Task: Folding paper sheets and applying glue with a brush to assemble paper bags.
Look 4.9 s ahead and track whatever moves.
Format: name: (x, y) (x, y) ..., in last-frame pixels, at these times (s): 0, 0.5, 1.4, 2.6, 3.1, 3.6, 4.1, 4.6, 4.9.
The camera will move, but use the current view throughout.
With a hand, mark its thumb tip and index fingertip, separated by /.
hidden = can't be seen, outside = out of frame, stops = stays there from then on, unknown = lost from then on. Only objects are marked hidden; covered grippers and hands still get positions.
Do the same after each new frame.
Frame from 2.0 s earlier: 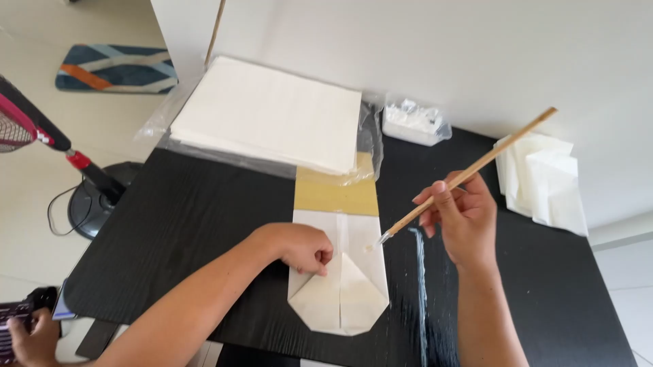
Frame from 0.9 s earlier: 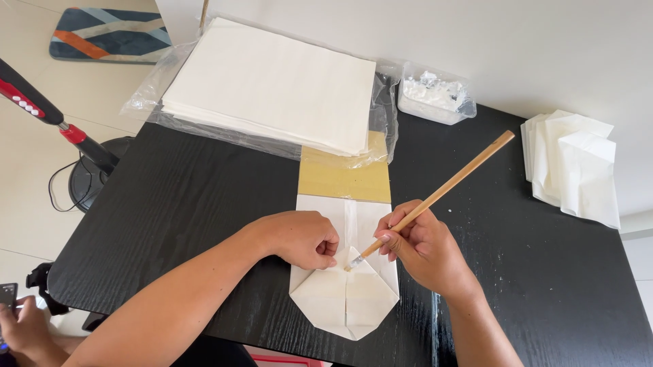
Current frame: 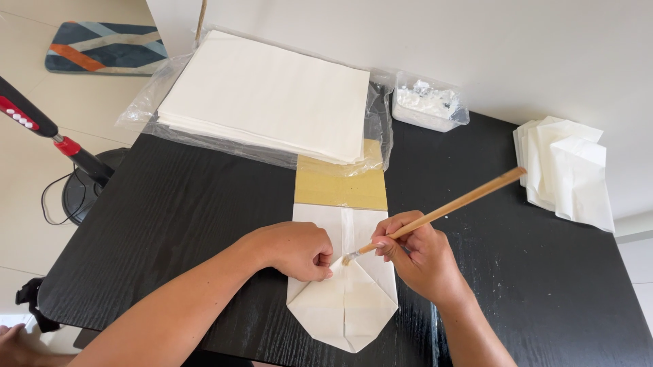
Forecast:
wooden glue brush: (435, 215) (426, 218) (458, 214) (445, 218) (425, 226) (442, 220) (448, 228) (443, 230) (455, 235)
left hand: (328, 274)/(314, 275) (327, 275)/(314, 276) (327, 275)/(312, 275) (320, 283)/(310, 280) (315, 289)/(304, 284) (312, 292)/(300, 287) (311, 292)/(300, 287) (309, 297)/(297, 292) (308, 297)/(295, 292)
right hand: (378, 240)/(390, 234) (374, 248)/(385, 243) (399, 238)/(407, 233) (388, 243)/(398, 239) (370, 253)/(382, 249) (399, 238)/(393, 236) (396, 243)/(399, 241) (386, 248)/(394, 245) (392, 243)/(397, 240)

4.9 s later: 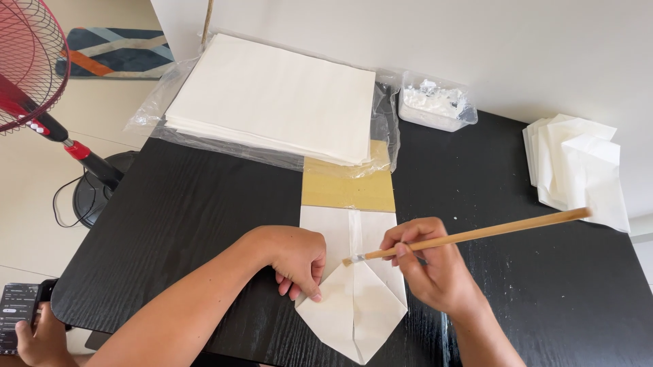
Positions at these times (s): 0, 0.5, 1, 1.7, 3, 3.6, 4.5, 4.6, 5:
wooden glue brush: (465, 236) (484, 238) (433, 232) (446, 228) (471, 219) (482, 219) (446, 223) (469, 220) (468, 220)
left hand: (317, 299)/(304, 295) (317, 300)/(304, 296) (322, 298)/(319, 282) stops
right hand: (401, 245)/(406, 242) (415, 245)/(421, 241) (384, 251)/(388, 250) (395, 246)/(397, 242) (415, 233)/(418, 229) (423, 232)/(425, 233) (403, 242)/(405, 234) (413, 239)/(414, 233) (413, 239)/(413, 233)

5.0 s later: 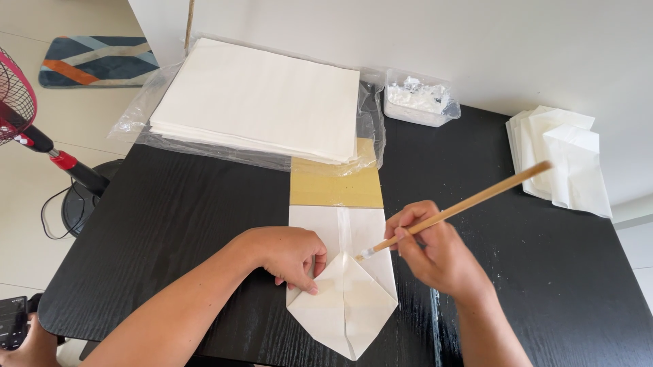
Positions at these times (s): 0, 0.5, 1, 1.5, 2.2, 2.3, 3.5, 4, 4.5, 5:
wooden glue brush: (453, 211) (453, 210) (455, 197) (454, 195) (438, 199) (450, 196) (444, 199) (413, 212) (433, 210) (453, 208)
right hand: (401, 232)/(401, 226) (403, 238)/(401, 229) (405, 230)/(408, 220) (400, 227)/(411, 221) (389, 232)/(401, 225) (397, 230)/(409, 226) (396, 235)/(407, 229) (372, 249)/(385, 239) (384, 236)/(398, 229) (389, 231)/(405, 228)

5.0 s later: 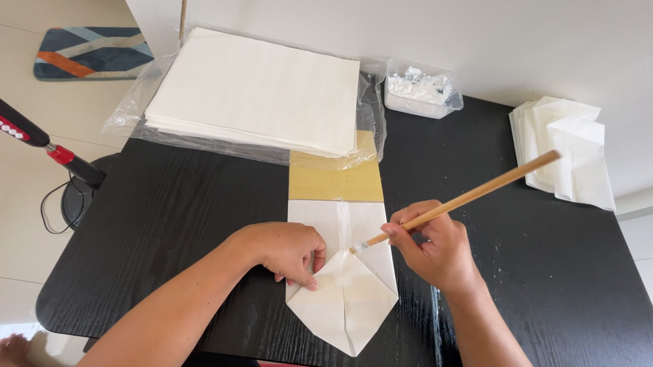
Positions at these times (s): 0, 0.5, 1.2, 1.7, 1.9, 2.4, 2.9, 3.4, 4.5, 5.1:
wooden glue brush: (455, 203) (454, 202) (462, 204) (455, 205) (452, 204) (426, 211) (424, 217) (423, 217) (465, 206) (424, 211)
right hand: (389, 226)/(406, 223) (387, 223)/(406, 223) (391, 216)/(408, 216) (390, 221)/(406, 220) (390, 226)/(405, 224) (371, 241)/(388, 234) (365, 246)/(383, 237) (363, 240)/(382, 236) (395, 222)/(411, 224) (377, 238)/(392, 233)

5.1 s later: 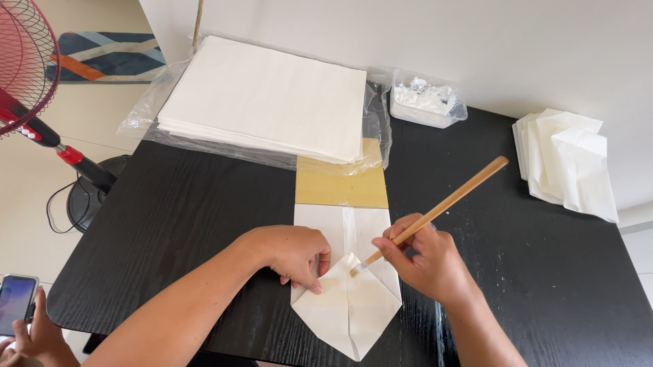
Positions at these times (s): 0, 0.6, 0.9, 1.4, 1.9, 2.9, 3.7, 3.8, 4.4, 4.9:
wooden glue brush: (430, 216) (435, 213) (435, 212) (583, 147) (467, 130) stops
white paper bag with cardboard insert: (346, 278) (346, 278) (346, 278) (346, 272) (345, 263) (348, 276) (347, 276) (345, 277) (343, 307) (344, 304)
left hand: (316, 291)/(318, 278) (316, 290)/(319, 278) (315, 290)/(318, 278) (321, 290)/(317, 278) (323, 286)/(316, 275) (327, 286)/(318, 280) (323, 305)/(342, 291) (320, 309)/(343, 298) outside/(347, 331) outside/(343, 335)
right hand: (383, 242)/(397, 237) (391, 243)/(403, 237) (392, 244)/(403, 239) (516, 124)/(521, 128) (448, 117)/(453, 111) (368, 289)/(361, 260) (377, 302)/(362, 295) (377, 305)/(355, 296) (377, 347)/(346, 329) (389, 354)/(346, 338)

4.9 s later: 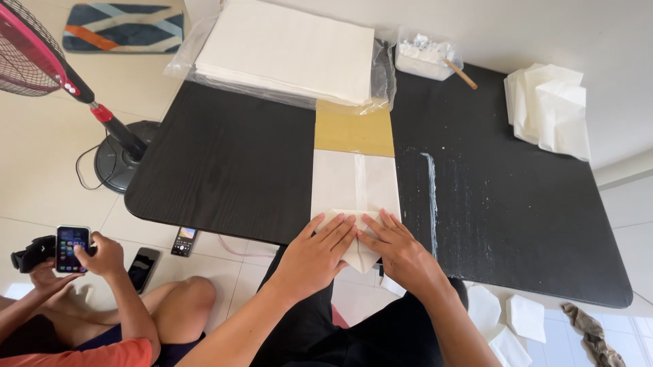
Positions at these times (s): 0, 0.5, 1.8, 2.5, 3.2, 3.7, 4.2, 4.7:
wooden glue brush: (458, 71) (458, 71) (461, 72) (493, 61) (451, 50) (485, 60) (484, 151) (451, 206)
left hand: (346, 262)/(356, 228) (352, 254)/(357, 227) (370, 247)/(360, 226) (351, 257)/(344, 258) (365, 252)/(343, 248) (356, 265)/(345, 258) (351, 255)/(347, 244) (358, 263)/(361, 226)
right hand: (392, 245)/(357, 231) (390, 255)/(359, 236) (459, 71)/(459, 62) (503, 57)/(496, 55) (453, 48)/(445, 46) (500, 55)/(490, 55) (530, 131)/(517, 138) (453, 196)/(455, 186)

